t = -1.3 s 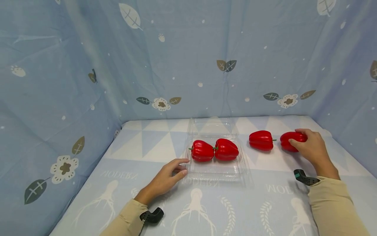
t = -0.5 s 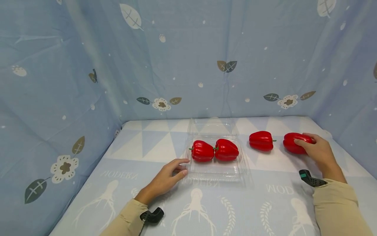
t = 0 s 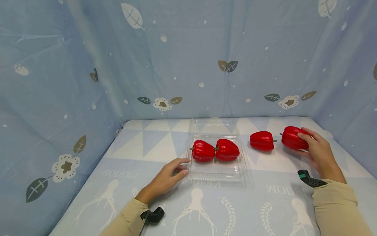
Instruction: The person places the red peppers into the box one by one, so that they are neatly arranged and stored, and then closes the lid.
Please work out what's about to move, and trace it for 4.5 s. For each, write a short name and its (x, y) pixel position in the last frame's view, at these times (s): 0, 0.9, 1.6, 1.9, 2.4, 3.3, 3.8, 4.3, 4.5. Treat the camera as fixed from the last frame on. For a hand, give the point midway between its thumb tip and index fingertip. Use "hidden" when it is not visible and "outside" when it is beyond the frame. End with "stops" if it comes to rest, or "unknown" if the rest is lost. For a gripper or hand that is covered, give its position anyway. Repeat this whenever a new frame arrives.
red bell pepper: (296, 138) (291, 131) (275, 130) (268, 130) (259, 132) (248, 135) (243, 137) (242, 137) (241, 139)
right hand: (300, 128) (294, 124) (279, 124) (271, 121) (262, 124) (249, 128) (244, 130) stops

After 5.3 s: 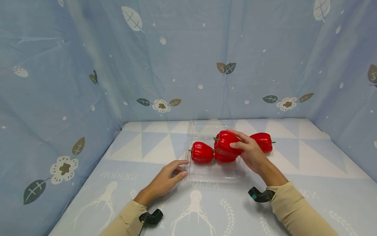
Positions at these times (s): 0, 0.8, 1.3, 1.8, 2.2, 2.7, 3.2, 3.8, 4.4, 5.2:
red bell pepper: (228, 144) (216, 150) (212, 154) (208, 159) (206, 162) (204, 163) stops
right hand: (228, 137) (214, 146) (209, 150) (205, 158) (202, 162) (202, 162) (201, 164) (201, 164) (200, 166) (205, 163)

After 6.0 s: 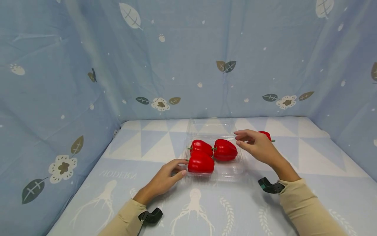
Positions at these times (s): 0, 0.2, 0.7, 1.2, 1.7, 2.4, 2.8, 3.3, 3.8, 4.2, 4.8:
red bell pepper: (263, 137) (263, 137) (263, 137) (263, 137) (263, 137) (263, 137) (261, 141) (260, 140) (260, 138) (259, 136) (254, 137)
right hand: (234, 139) (242, 135) (257, 132) (271, 131) (275, 134) (267, 137) (264, 139) (264, 136) (265, 132) (264, 131) (259, 131)

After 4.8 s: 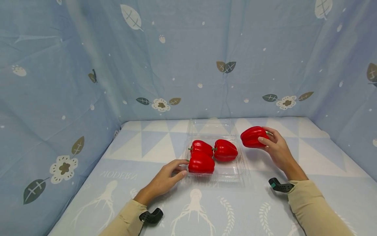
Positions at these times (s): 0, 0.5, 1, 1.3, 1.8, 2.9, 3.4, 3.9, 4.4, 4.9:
red bell pepper: (254, 137) (253, 137) (251, 137) (251, 138) (249, 139) (245, 141) (243, 142) (240, 144) (239, 147) (237, 150)
right hand: (259, 131) (257, 132) (255, 132) (254, 132) (252, 132) (248, 133) (244, 135) (241, 137) (239, 140) (235, 144)

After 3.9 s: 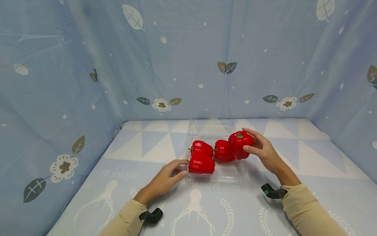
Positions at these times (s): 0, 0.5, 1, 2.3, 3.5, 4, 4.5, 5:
red bell pepper: (241, 145) (239, 148) (237, 151) (235, 152) (230, 161) (229, 162) (229, 163) (226, 165)
right hand: (242, 138) (239, 141) (236, 145) (233, 149) (224, 161) stops

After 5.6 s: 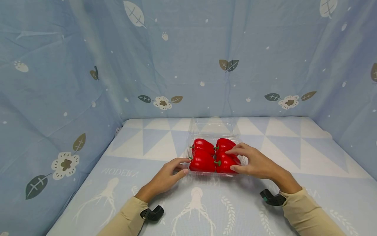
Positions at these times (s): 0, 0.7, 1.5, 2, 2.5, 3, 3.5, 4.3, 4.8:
clear plastic box lid: (214, 126) (214, 126) (214, 126) (214, 126) (214, 126) (215, 120) (214, 114) stops
right hand: (227, 161) (233, 150) (244, 129) (241, 128) (236, 129) (236, 126) (237, 123) (237, 119) (241, 116)

